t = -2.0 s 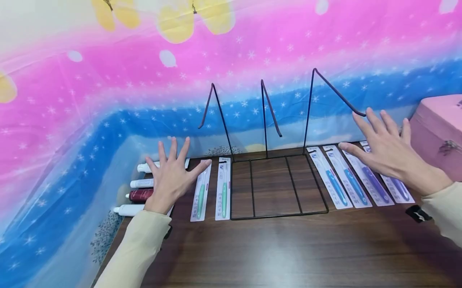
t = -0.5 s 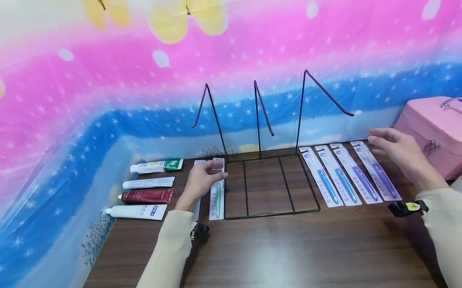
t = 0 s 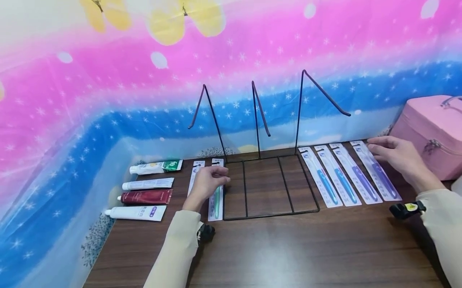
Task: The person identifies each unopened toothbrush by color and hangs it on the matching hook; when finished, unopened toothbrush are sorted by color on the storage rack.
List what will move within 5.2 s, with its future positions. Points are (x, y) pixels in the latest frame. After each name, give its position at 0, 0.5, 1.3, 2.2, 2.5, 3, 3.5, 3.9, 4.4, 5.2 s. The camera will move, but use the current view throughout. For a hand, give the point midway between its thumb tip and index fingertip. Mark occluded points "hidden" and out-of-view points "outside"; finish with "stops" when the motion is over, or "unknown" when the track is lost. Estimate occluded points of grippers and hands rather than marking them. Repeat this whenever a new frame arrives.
packaged purple toothbrush: (375, 170) (375, 170) (374, 170) (374, 170) (379, 169) (380, 155) (364, 132) (362, 133) (359, 146) (339, 149)
right hand: (356, 144) (358, 150) (358, 155) (359, 158) (361, 157) (361, 138) (357, 123) (359, 127) (357, 139) (338, 143)

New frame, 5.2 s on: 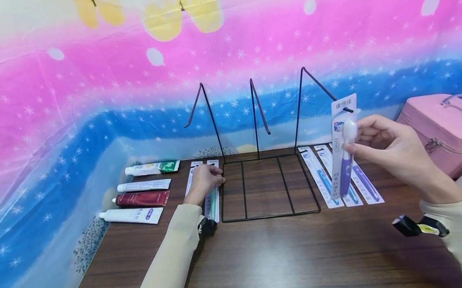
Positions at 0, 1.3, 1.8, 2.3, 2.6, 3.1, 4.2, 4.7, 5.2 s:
packaged purple toothbrush: (343, 147) (315, 117) (310, 112) (306, 109) (306, 106) stops
right hand: (340, 142) (310, 111) (306, 105) (302, 103) (307, 104) (327, 119) (336, 149) stops

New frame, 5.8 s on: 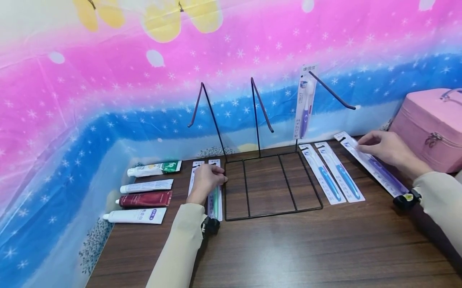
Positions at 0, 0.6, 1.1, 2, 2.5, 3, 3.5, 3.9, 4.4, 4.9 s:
packaged purple toothbrush: (372, 164) (370, 154) (367, 138) (340, 148) (298, 163) (309, 157) (343, 143) (350, 144) (348, 147) (346, 148)
right hand: (346, 146) (354, 132) (361, 123) (340, 137) (296, 152) (307, 146) (341, 132) (347, 132) (345, 137) (343, 136)

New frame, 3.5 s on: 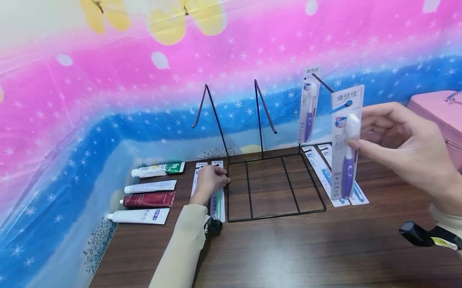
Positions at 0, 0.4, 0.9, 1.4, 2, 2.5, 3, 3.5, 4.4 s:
packaged purple toothbrush: (346, 144) (353, 145) (351, 148) (349, 149) (330, 127) (320, 116) (313, 112) (314, 110) (313, 108)
right hand: (344, 133) (350, 133) (348, 139) (346, 137) (325, 117) (316, 107) (309, 103) (313, 109) (328, 146)

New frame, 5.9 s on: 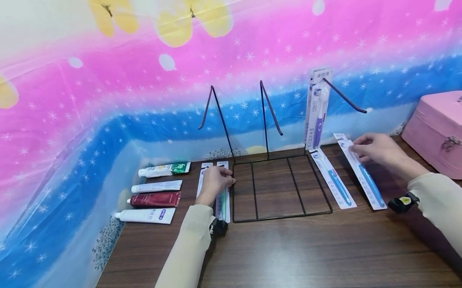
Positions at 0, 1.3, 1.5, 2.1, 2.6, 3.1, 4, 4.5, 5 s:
packaged blue toothbrush: (360, 171) (385, 142) (388, 144) (319, 172) (294, 173) (283, 169) (271, 131) (268, 126) (266, 122)
right hand: (341, 146) (382, 121) (386, 120) (315, 154) (289, 156) (279, 151) (266, 116) (263, 110) (275, 118)

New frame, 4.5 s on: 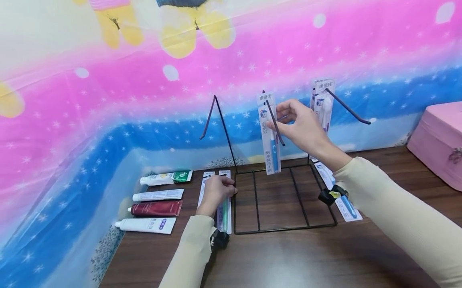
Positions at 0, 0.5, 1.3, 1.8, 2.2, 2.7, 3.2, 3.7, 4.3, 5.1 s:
packaged blue toothbrush: (335, 186) (335, 186) (335, 186) (335, 186) (335, 186) (336, 188) (344, 186) (354, 184) (374, 165) (358, 173)
right hand: (265, 119) (277, 127) (324, 157) (328, 165) (321, 167) (318, 166) (324, 163) (335, 155) (371, 141) (360, 150)

